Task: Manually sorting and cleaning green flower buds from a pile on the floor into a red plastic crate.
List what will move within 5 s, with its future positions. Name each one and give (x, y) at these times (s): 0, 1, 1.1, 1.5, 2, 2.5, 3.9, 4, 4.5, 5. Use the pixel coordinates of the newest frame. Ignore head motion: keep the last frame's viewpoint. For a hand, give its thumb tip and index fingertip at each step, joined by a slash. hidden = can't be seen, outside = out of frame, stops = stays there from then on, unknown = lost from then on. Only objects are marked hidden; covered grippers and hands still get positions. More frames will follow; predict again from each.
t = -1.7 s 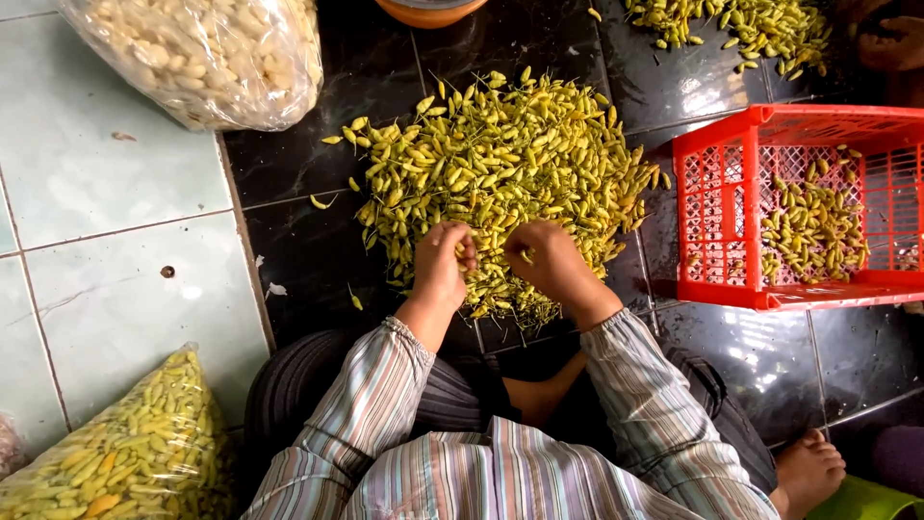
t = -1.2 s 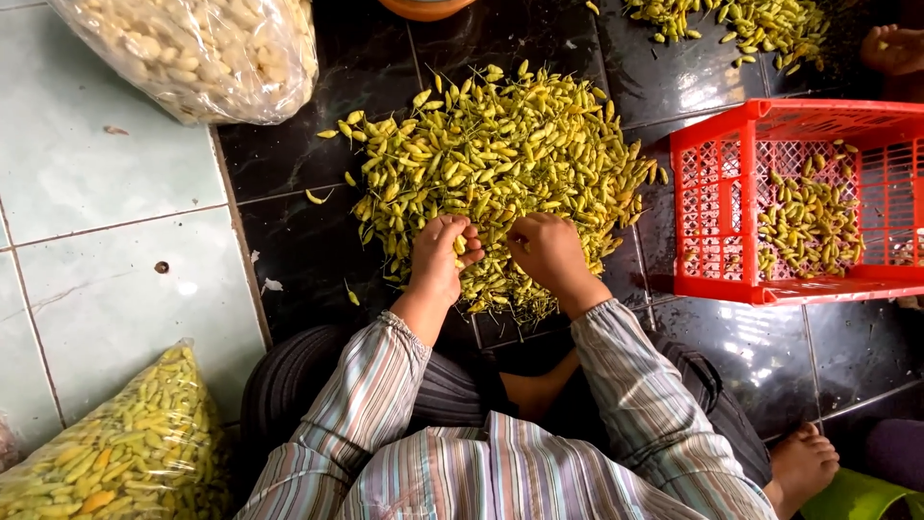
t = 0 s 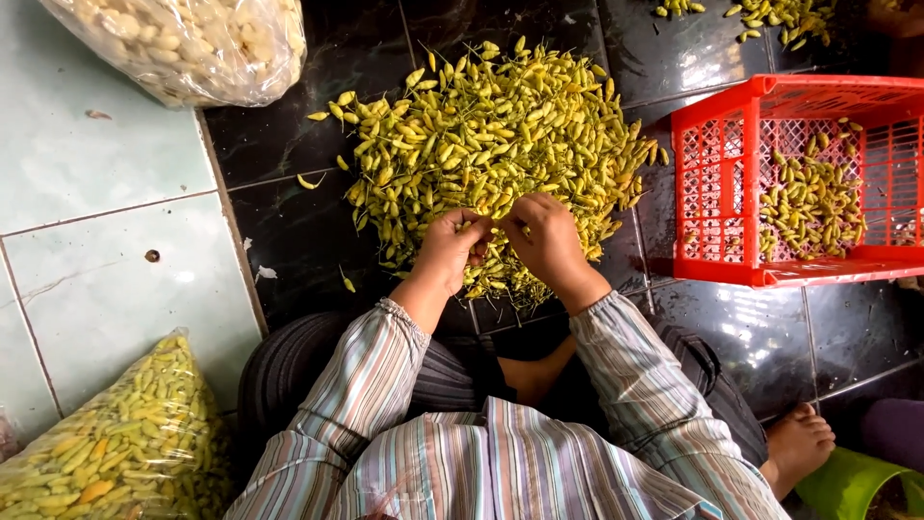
left hand: (491, 222)/(486, 223) (497, 225)/(492, 224) (502, 232)/(497, 230) (495, 225)/(490, 226) (469, 204)/(476, 203) (487, 217)/(483, 219) (466, 202)/(463, 205) (470, 204)/(464, 208) (481, 214)/(478, 210) (489, 225)/(487, 214)
right hand: (504, 220)/(511, 226) (515, 224)/(520, 223) (509, 225)/(515, 222) (501, 219)/(508, 219) (503, 233)/(512, 225) (510, 229)/(512, 227) (501, 213)/(505, 187) (505, 212)/(511, 189) (524, 198)/(526, 187) (488, 210)/(493, 211)

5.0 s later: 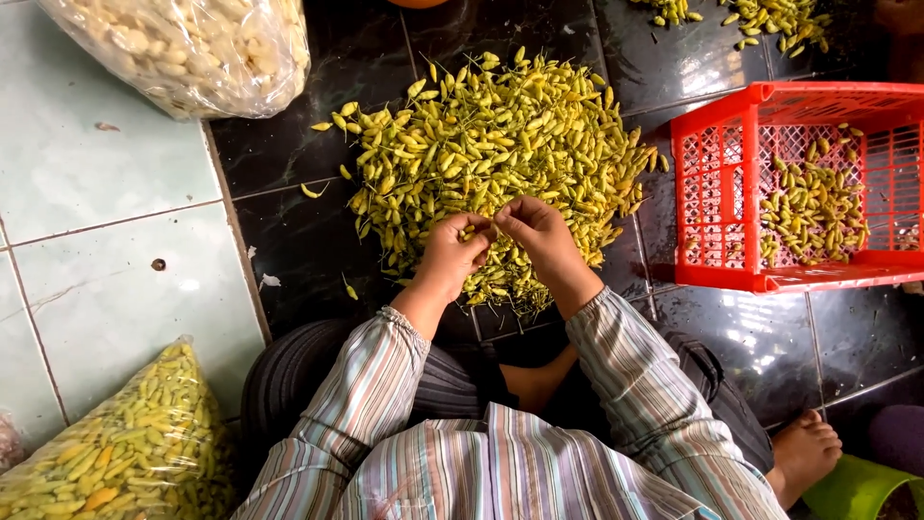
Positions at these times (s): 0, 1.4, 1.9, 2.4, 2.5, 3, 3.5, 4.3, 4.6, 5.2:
handful of green buds: (469, 235) (441, 274) (481, 351) (595, 383) (606, 394) hidden hidden hidden hidden hidden
left hand: (494, 233)/(492, 222) (440, 250)/(452, 255) (445, 357)/(486, 333) (661, 449)/(639, 410) (682, 465)/(665, 429) (496, 359)/(495, 358) (382, 328)/(376, 334) (390, 344)/(381, 349) (395, 338)/(388, 344) (441, 231)/(441, 245)
right hand: (493, 218)/(498, 219) (520, 263)/(518, 250) (530, 318)/(488, 310) (558, 326)/(560, 307) (603, 311)/(594, 298) (806, 260)/(758, 235) (746, 377)/(751, 363) (642, 300)/(649, 279) (734, 278)/(691, 242) (636, 307)/(651, 281)

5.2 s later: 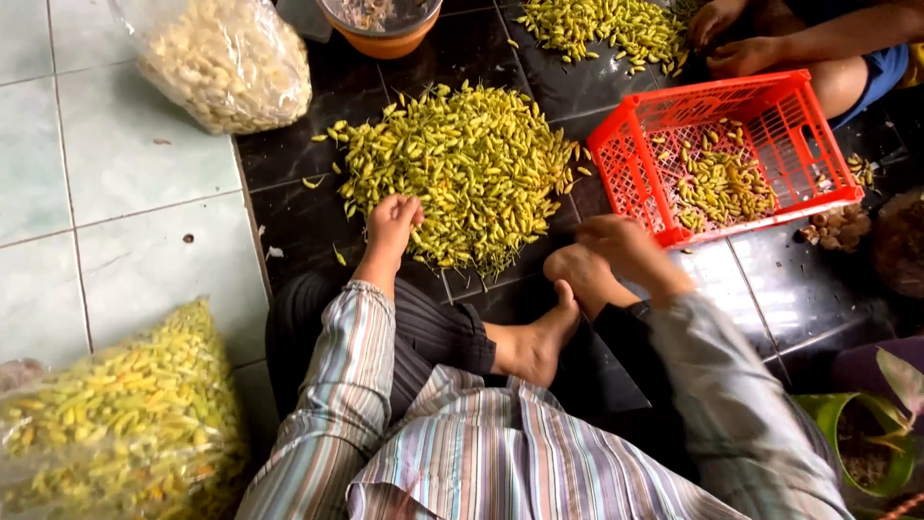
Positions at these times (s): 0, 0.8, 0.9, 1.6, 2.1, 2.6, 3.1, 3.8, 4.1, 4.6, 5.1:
left hand: (417, 198)/(418, 212) (438, 208)/(435, 214) (451, 217)/(445, 218) (462, 231)/(465, 221) (452, 220)/(455, 214) (439, 200)/(444, 205) (466, 220)/(462, 230) (462, 218)/(459, 218) (458, 215)/(454, 216) (423, 196)/(426, 197) (445, 203)/(444, 204)
right hand: (582, 241)/(589, 221) (479, 211)/(487, 204) (478, 212)/(484, 205) (470, 228)/(471, 230) (479, 236)/(485, 224) (487, 252)/(497, 242) (471, 223)/(478, 218) (466, 217)/(469, 216) (475, 211)/(475, 216) (471, 204)/(476, 197) (456, 204)/(461, 205)

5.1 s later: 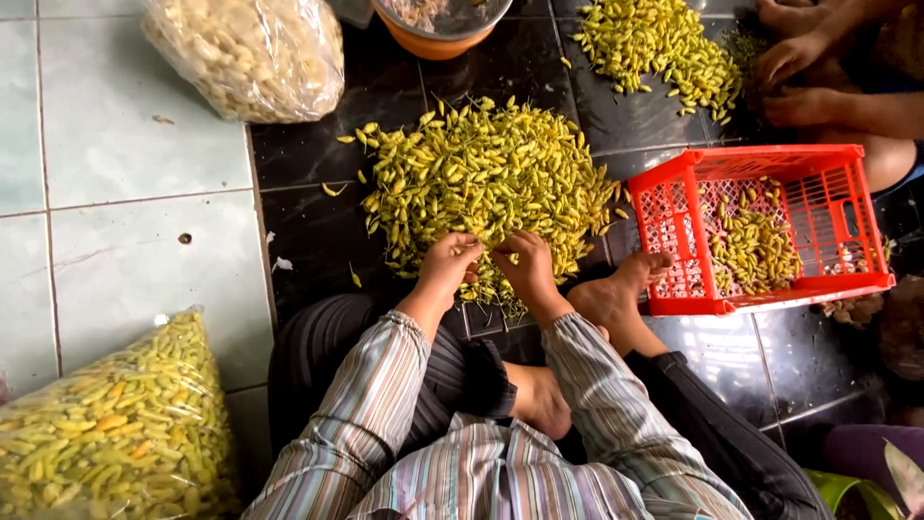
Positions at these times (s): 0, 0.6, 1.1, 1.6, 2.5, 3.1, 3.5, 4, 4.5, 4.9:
handful of green buds: (468, 260) hidden hidden (459, 255) (456, 256) (451, 259) (477, 280) (477, 275) (472, 272) (469, 264)
left hand: (481, 245)/(479, 245) (482, 258)/(480, 260) (470, 248)/(472, 249) (459, 234)/(462, 239) (454, 240)/(456, 241) (453, 232)/(454, 237) (490, 265)/(485, 271) (489, 281)/(489, 280) (487, 277)/(485, 275) (481, 263)/(481, 267)
right hand: (493, 248)/(498, 251) (491, 262)/(497, 273) (498, 272)/(503, 268) (491, 232)/(493, 227) (496, 267)/(500, 250) (477, 225)/(479, 221) (500, 261)/(497, 264) (498, 280)/(500, 287) (494, 277)/(500, 282) (504, 283)/(513, 280)

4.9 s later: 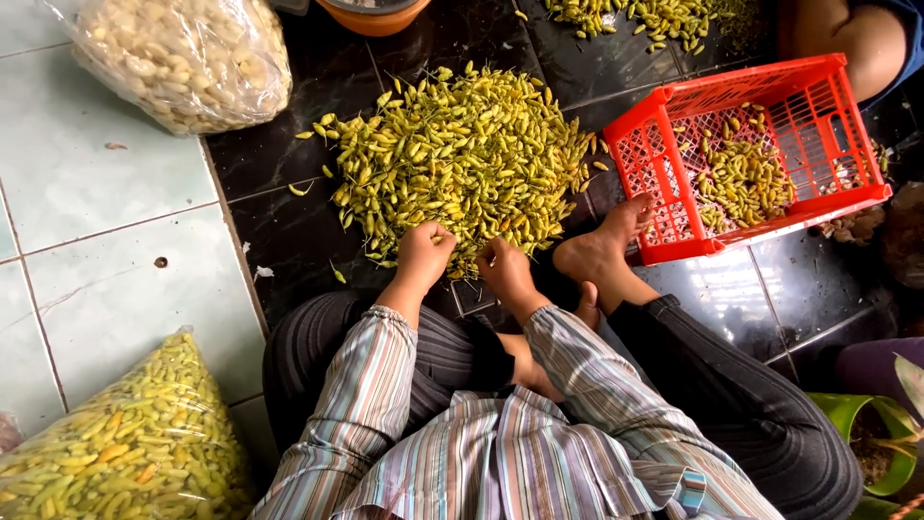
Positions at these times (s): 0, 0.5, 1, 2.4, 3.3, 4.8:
handful of green buds: (439, 241) (442, 254) (460, 263) (462, 262) (450, 254) (451, 247)
left hand: (450, 238)/(452, 242) (452, 237)/(452, 234) (475, 255)/(471, 253) (483, 254)/(480, 248) (459, 227)/(460, 240) (465, 222)/(464, 228)
right hand: (480, 255)/(489, 251) (511, 200)/(513, 199) (479, 245)/(483, 250) (488, 237)/(489, 240) (501, 236)/(509, 228) (495, 234)/(495, 222)

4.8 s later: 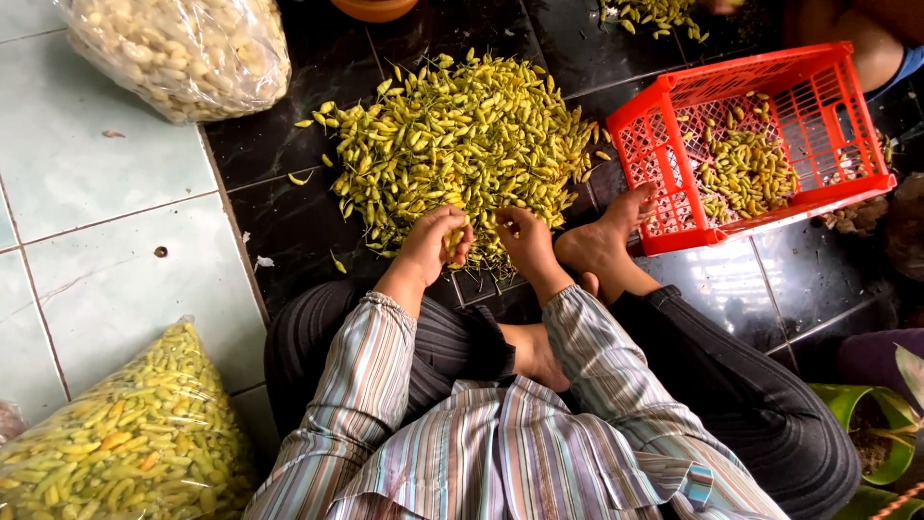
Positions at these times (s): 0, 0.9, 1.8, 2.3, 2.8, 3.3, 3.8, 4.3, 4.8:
left hand: (467, 214)/(466, 220) (459, 224)/(463, 221) (475, 234)/(472, 234) (470, 231)/(466, 232) (462, 223)/(461, 221) (463, 227)/(460, 224) stops
right hand: (497, 226)/(498, 215) (506, 227)/(510, 216) (481, 223)/(483, 224) (484, 225)/(488, 227) (494, 224)/(491, 220) (496, 217)/(497, 217) (485, 221)/(493, 219) (469, 236)/(475, 231) (476, 232)/(480, 229)

